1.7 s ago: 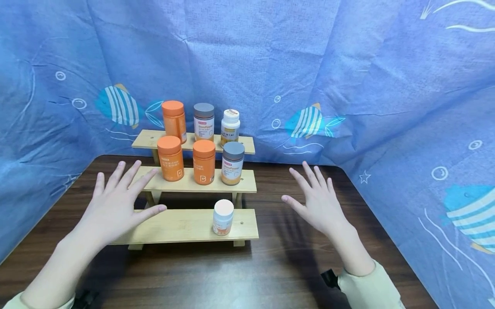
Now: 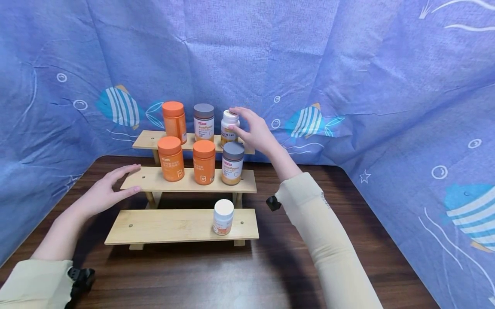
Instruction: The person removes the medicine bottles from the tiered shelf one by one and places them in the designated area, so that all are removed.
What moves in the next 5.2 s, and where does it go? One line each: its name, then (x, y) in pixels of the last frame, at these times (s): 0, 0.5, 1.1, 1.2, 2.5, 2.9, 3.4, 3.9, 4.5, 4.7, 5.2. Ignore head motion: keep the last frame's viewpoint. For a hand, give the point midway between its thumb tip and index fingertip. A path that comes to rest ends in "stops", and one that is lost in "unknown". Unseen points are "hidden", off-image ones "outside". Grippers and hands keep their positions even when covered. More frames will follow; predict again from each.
small white bottle with yellow label: (230, 128) (229, 129) (231, 127) (235, 126) (279, 145) (280, 157) (274, 166) (272, 169) stops
right hand: (228, 117) (228, 116) (232, 113) (236, 113) (285, 133) (285, 147) (277, 157) (276, 160) (279, 154) (277, 149) (270, 137)

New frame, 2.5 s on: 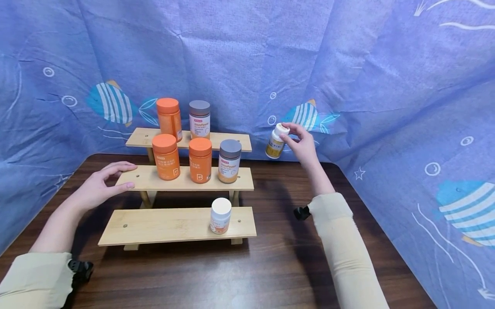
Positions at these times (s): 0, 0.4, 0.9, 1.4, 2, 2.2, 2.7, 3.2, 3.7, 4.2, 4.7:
small white bottle with yellow label: (277, 141) (277, 154) (271, 163) stops
right hand: (282, 129) (281, 144) (273, 153) (272, 157) (275, 151) (273, 146) (267, 134) (256, 116) (231, 108) (211, 105) (200, 104)

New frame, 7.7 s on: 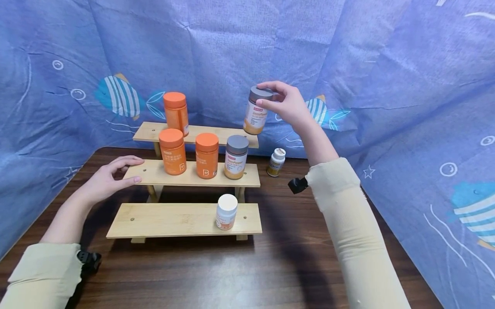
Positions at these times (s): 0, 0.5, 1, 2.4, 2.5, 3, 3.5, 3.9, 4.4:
gray-capped bottle with white label: (258, 111) (273, 114) (289, 121) (305, 151) (304, 153) (300, 161) (296, 164) stops
right hand: (257, 92) (275, 97) (293, 105) (308, 140) (308, 142) (303, 151) (299, 154) (300, 154) (305, 151)

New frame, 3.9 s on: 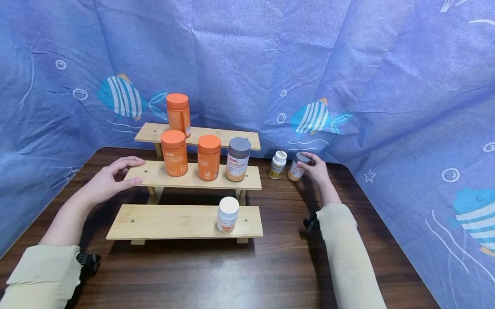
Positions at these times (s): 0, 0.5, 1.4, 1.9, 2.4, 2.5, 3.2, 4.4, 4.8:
right hand: (302, 157) (306, 154) (306, 135) (298, 117) (288, 100) (285, 97) (255, 86) (190, 91) (177, 100)

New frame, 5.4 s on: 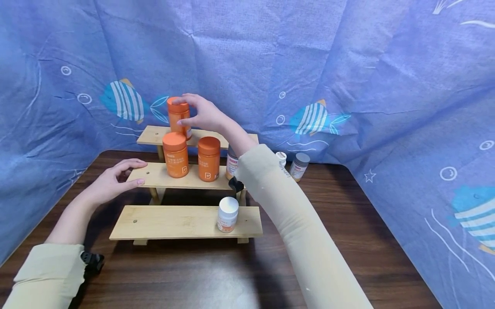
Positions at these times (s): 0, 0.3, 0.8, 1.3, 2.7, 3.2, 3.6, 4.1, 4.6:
orange bottle with orange cap: (179, 118) (179, 118) (179, 118) (180, 118) (219, 118) (235, 116) (250, 118) (266, 125) (282, 129)
right hand: (174, 111) (174, 108) (175, 104) (175, 104) (215, 103) (235, 102) (251, 104) (268, 110) (288, 115)

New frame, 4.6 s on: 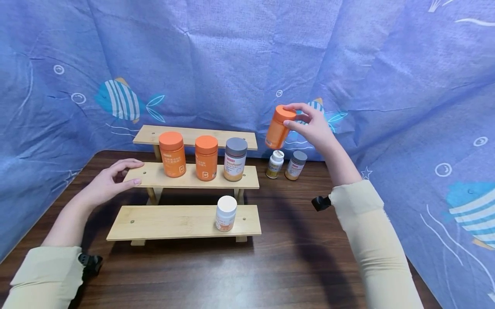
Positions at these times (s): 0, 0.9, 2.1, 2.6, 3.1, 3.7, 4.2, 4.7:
orange bottle with orange cap: (279, 128) (308, 140) (325, 159) (319, 165) (314, 169) stops
right hand: (285, 113) (315, 127) (331, 150) (325, 156) (320, 160) (320, 161) (322, 159) (320, 157)

